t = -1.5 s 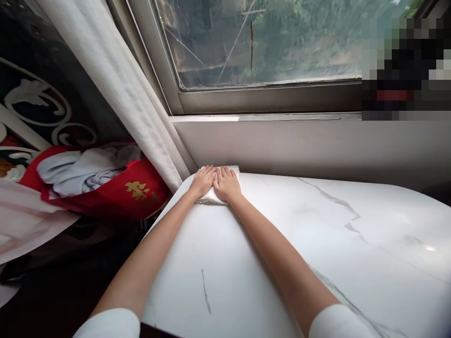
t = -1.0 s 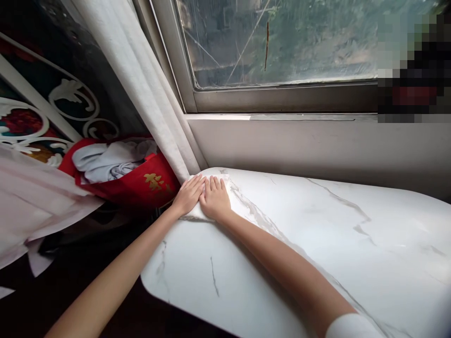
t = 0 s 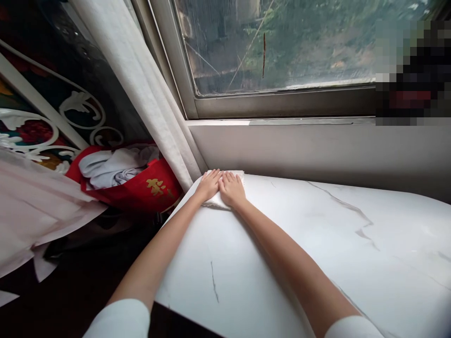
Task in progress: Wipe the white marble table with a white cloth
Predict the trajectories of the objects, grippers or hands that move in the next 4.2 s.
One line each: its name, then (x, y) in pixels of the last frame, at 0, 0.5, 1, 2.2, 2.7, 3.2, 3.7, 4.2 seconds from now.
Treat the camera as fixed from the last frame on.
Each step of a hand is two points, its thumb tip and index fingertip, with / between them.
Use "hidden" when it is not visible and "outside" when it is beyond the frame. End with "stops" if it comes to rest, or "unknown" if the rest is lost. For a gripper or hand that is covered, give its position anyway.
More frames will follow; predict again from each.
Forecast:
white wiping cloth: (222, 190) (238, 198) (257, 308) (301, 200) (376, 313) (363, 259) (354, 203) outside
left hand: (220, 181)/(222, 173) (236, 189)/(239, 178) (249, 304)/(260, 271) (300, 191)/(296, 180) (380, 294)/(368, 255) (370, 251)/(357, 221) (359, 197)/(347, 181) outside/(439, 259)
right hand: (220, 182)/(224, 173) (237, 189)/(239, 179) (257, 327)/(253, 268) (306, 192)/(300, 181) (379, 297)/(366, 257) (370, 243)/(352, 219) (363, 194)/(349, 182) outside/(433, 253)

